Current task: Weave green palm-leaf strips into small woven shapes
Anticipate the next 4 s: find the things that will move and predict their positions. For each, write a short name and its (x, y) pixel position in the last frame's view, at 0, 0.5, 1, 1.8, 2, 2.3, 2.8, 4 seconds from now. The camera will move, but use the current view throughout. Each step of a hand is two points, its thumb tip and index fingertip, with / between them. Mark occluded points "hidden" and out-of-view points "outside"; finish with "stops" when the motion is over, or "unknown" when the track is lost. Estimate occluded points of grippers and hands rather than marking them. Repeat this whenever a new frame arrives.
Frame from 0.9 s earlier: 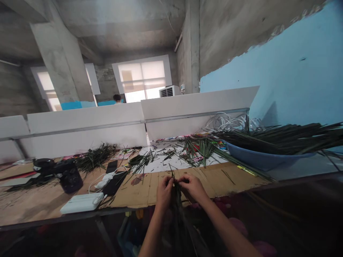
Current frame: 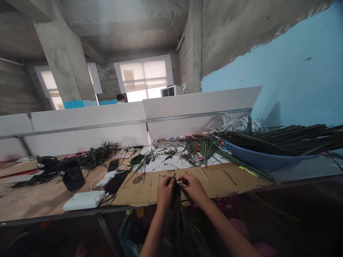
right hand: (183, 185)/(178, 182) (181, 181)/(182, 182) (181, 178)/(180, 178) (181, 178)/(181, 178) (182, 177)/(182, 179) (181, 178)/(181, 180) stops

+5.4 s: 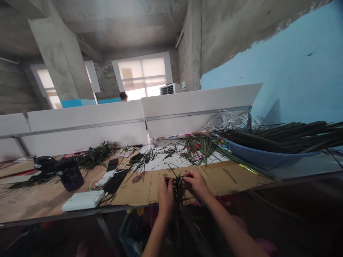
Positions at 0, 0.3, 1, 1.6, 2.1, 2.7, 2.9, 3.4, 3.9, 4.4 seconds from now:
left hand: (171, 179)/(172, 182) (169, 179)/(171, 181) (172, 179)/(172, 181) (171, 179)/(172, 181) (180, 178)/(178, 177) (181, 180)/(178, 179) (180, 179)/(177, 179) (177, 176)/(175, 177) (177, 180)/(179, 179) (177, 182)/(180, 179)

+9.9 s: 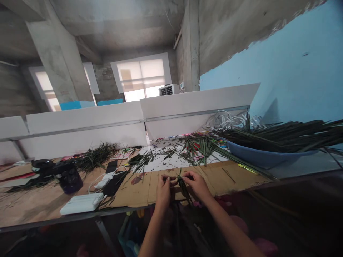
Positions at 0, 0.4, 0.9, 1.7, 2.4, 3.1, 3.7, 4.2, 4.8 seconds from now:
left hand: (171, 174)/(169, 179) (173, 175)/(171, 179) (176, 175)/(174, 179) (177, 179)/(167, 172) (178, 176)/(175, 177) (177, 176)/(174, 177) (181, 179)/(174, 175) (180, 179)/(175, 179) (177, 179)/(174, 179)

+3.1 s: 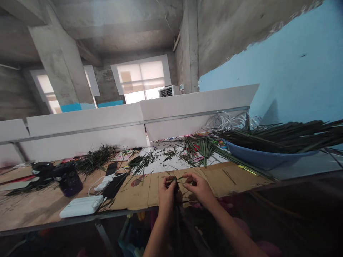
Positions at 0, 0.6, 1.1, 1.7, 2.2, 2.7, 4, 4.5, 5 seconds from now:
left hand: (177, 178)/(174, 179) (181, 181)/(174, 177) (180, 181)/(175, 180) (177, 181)/(174, 180) (176, 183)/(176, 181) (177, 181)/(177, 178) (175, 186)/(175, 184) (173, 186)/(174, 184) (176, 185)/(179, 183)
right hand: (184, 184)/(183, 177) (183, 182)/(183, 183) (184, 183)/(182, 182) (181, 185)/(180, 187) (181, 182)/(182, 185) (182, 182)/(181, 184) (180, 183)/(177, 182) (180, 182)/(179, 184) (181, 180)/(181, 182)

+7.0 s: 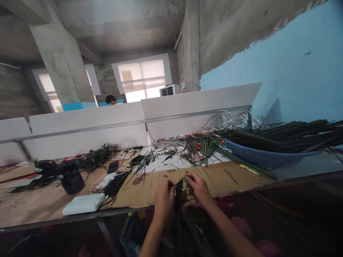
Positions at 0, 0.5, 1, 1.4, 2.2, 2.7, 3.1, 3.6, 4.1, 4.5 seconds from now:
right hand: (185, 176)/(186, 180) (186, 176)/(187, 179) (187, 173)/(186, 175) (187, 174)/(186, 174) (183, 179)/(185, 179) (180, 182)/(184, 181) (179, 184)/(183, 183) (179, 184)/(183, 184) (182, 178)/(186, 182) (183, 177)/(186, 181)

